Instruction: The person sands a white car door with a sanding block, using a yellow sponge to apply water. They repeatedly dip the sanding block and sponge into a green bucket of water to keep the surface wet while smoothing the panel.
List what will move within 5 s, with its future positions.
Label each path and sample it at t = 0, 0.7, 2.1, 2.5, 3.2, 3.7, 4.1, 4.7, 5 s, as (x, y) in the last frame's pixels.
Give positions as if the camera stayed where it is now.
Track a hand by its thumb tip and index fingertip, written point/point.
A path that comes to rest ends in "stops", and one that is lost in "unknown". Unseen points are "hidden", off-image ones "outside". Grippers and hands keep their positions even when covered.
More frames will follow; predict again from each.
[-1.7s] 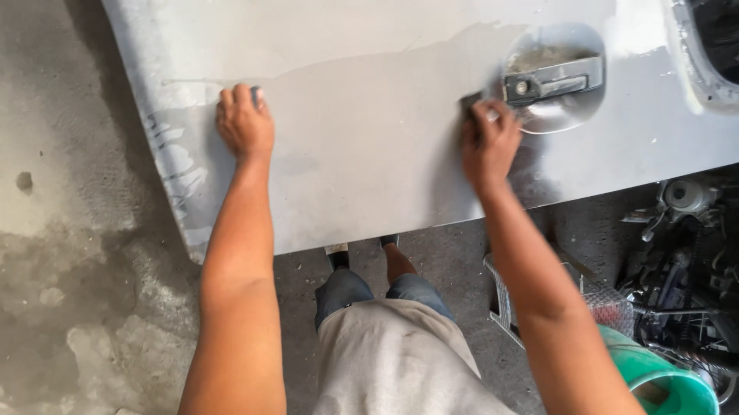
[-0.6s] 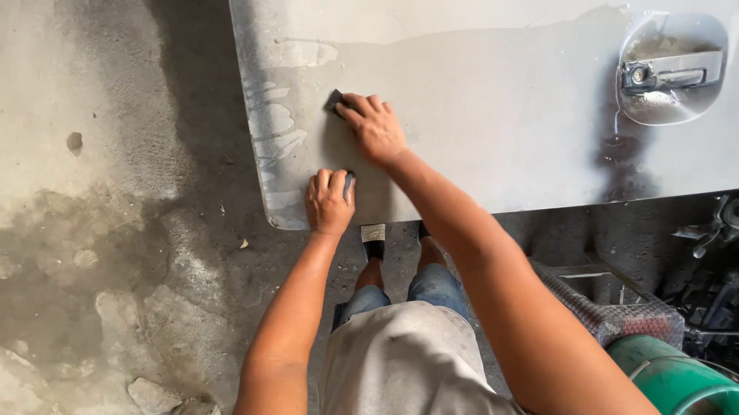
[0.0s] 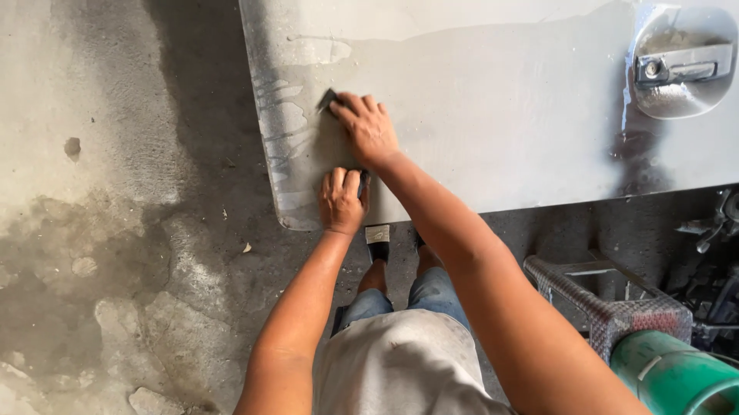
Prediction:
black sanding block: (331, 103) (405, 79) (548, 95) (396, 153) (400, 200) (360, 219) (443, 193) (522, 197) (490, 204)
yellow and gray sponge cloth: (360, 183) (362, 183) (363, 187) (361, 195) (310, 207) (313, 205) (321, 201) (349, 200) (391, 189)
left hand: (367, 180)/(359, 174) (369, 179)/(361, 173) (370, 184)/(361, 176) (366, 192)/(359, 181) (316, 200)/(305, 198) (321, 199)/(309, 196) (331, 197)/(319, 193) (358, 193)/(346, 189) (403, 187)/(391, 179)
right hand: (347, 126)/(333, 105) (416, 99)/(405, 82) (538, 110)/(548, 91) (419, 168)/(394, 154) (423, 222)/(401, 203) (378, 238)/(357, 220) (449, 211)/(439, 196) (518, 215)/(514, 198) (498, 218)/(489, 205)

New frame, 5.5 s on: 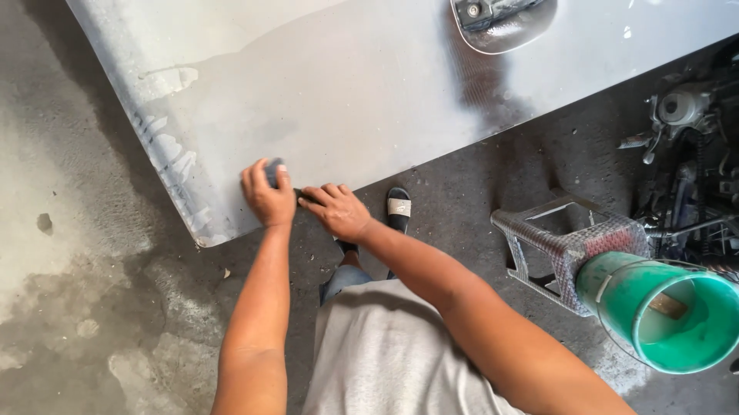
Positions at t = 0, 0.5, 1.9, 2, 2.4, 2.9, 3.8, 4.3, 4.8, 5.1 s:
black sanding block: (305, 196) (505, 103) (327, 63) (266, 146) (345, 58) (355, 53) (224, 164) (265, 197) (250, 183) (291, 62)
yellow and gray sponge cloth: (274, 173) (446, 109) (251, 187) (248, 193) (248, 195) (239, 194) stops
left hand: (280, 167)/(267, 161) (454, 113)/(448, 103) (253, 180)/(241, 180) (252, 184)/(239, 185) (249, 183)/(240, 186) (238, 183)/(233, 187) (236, 180)/(229, 182) (231, 178)/(228, 181) (229, 178)/(228, 181) (235, 179)/(232, 182)
right hand: (321, 215)/(306, 198) (499, 118)/(507, 99) (344, 88)/(327, 69) (294, 156)/(274, 150) (349, 77)/(339, 57) (361, 69)/(354, 50) (248, 178)/(223, 164) (287, 205)/(266, 198) (266, 186)/(255, 183) (299, 73)/(290, 61)

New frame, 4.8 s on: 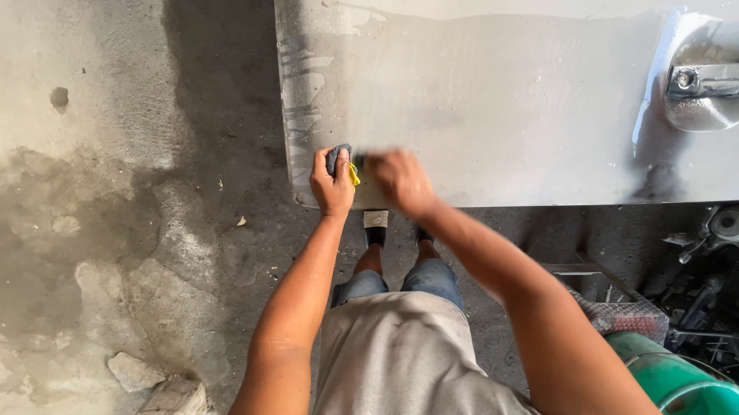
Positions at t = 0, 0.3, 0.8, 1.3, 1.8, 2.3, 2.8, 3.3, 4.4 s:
black sanding block: (364, 163) (461, 54) (549, 148) (434, 171) (361, 203) (471, 196) (472, 201) (369, 211) (340, 221)
yellow and gray sponge cloth: (342, 163) (347, 164) (353, 168) (340, 174) (333, 177) (332, 179) stops
left hand: (345, 150)/(338, 151) (351, 153)/(341, 154) (357, 159)/(345, 157) (344, 164)/(332, 164) (335, 163)/(332, 165) (334, 165)/(330, 167) stops
right hand: (378, 171)/(369, 165) (462, 68)/(462, 52) (544, 156)/(547, 152) (441, 183)/(432, 171) (374, 219)/(363, 206) (473, 202)/(466, 200) (473, 210)/(470, 205) (390, 220)/(369, 215) (355, 231)/(341, 220)

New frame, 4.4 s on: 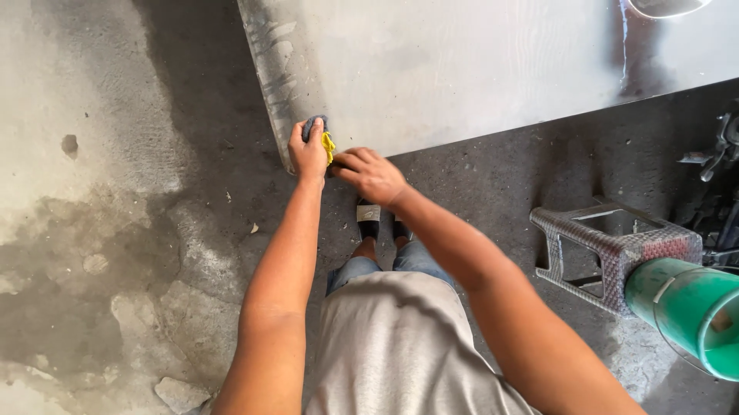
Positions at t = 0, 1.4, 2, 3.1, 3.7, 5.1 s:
black sanding block: (337, 167) (453, 87) (351, 130) (341, 118) (346, 128) outside
yellow and gray sponge cloth: (319, 135) (321, 134) (323, 130) (319, 114) stops
left hand: (317, 118)/(318, 123) (319, 118)/(320, 123) (321, 117)/(322, 122) (321, 100)/(312, 104) stops
right hand: (354, 175)/(338, 166) (453, 95)/(454, 87) (366, 145)/(351, 134) (352, 126)/(339, 116) (361, 138)/(345, 125) (356, 7)/outside

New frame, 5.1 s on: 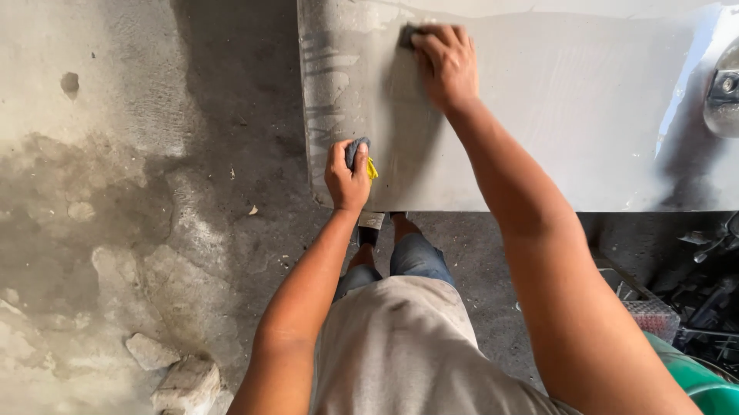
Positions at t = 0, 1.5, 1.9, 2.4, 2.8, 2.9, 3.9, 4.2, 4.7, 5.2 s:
black sanding block: (411, 37) (539, 129) (423, 79) (481, 47) (535, 79) (564, 66) (382, 84) (602, 81) (593, 128) (599, 111)
yellow and gray sponge cloth: (360, 157) (435, 133) (429, 160) (414, 140) (403, 147) (402, 145) (395, 160) (392, 161) (503, 49) (364, 67)
left hand: (363, 148)/(354, 147) (440, 130)/(436, 133) (432, 162)/(429, 155) (420, 141)/(415, 131) (407, 160)/(405, 141) (409, 159)/(405, 141) (403, 163)/(398, 148) (400, 162)/(397, 149) (511, 49)/(505, 38) (377, 62)/(367, 61)
right hand: (420, 62)/(413, 50) (535, 141)/(542, 131) (427, 99)/(426, 81) (480, 63)/(482, 47) (527, 91)/(535, 80) (553, 75)/(563, 65) (388, 104)/(380, 85) (589, 91)/(601, 81) (582, 143)/(596, 129) (590, 122)/(604, 110)

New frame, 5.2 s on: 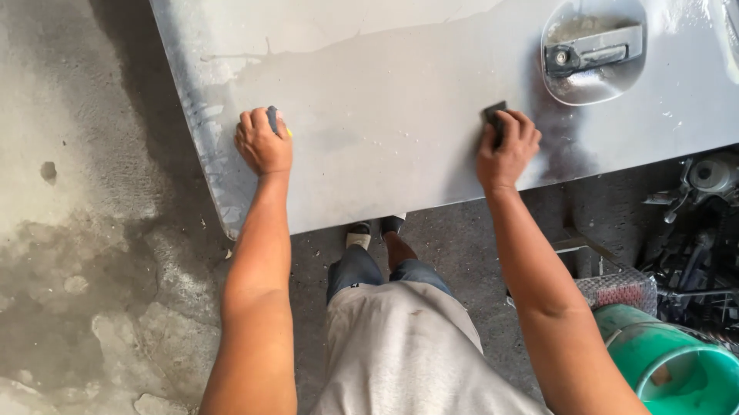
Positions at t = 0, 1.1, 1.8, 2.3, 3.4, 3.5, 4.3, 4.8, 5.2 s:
black sanding block: (495, 115) (485, 275) outside (622, 413) (611, 412) (605, 402) outside outside outside
yellow and gray sponge cloth: (275, 121) (473, 263) (603, 395) (619, 391) (608, 401) (593, 386) outside outside (625, 410)
left hand: (286, 115)/(277, 115) (470, 261)/(491, 239) (596, 389)/(615, 374) (618, 378)/(623, 369) (621, 396)/(604, 389) (595, 379)/(580, 372) (648, 404)/(641, 398) outside/(635, 407) outside/(631, 396)
right hand: (491, 127)/(499, 114) (490, 271)/(487, 265) (618, 412)/(627, 414) (619, 407)/outside (614, 412)/(611, 404) (606, 399)/(603, 396) outside outside outside/(630, 411)

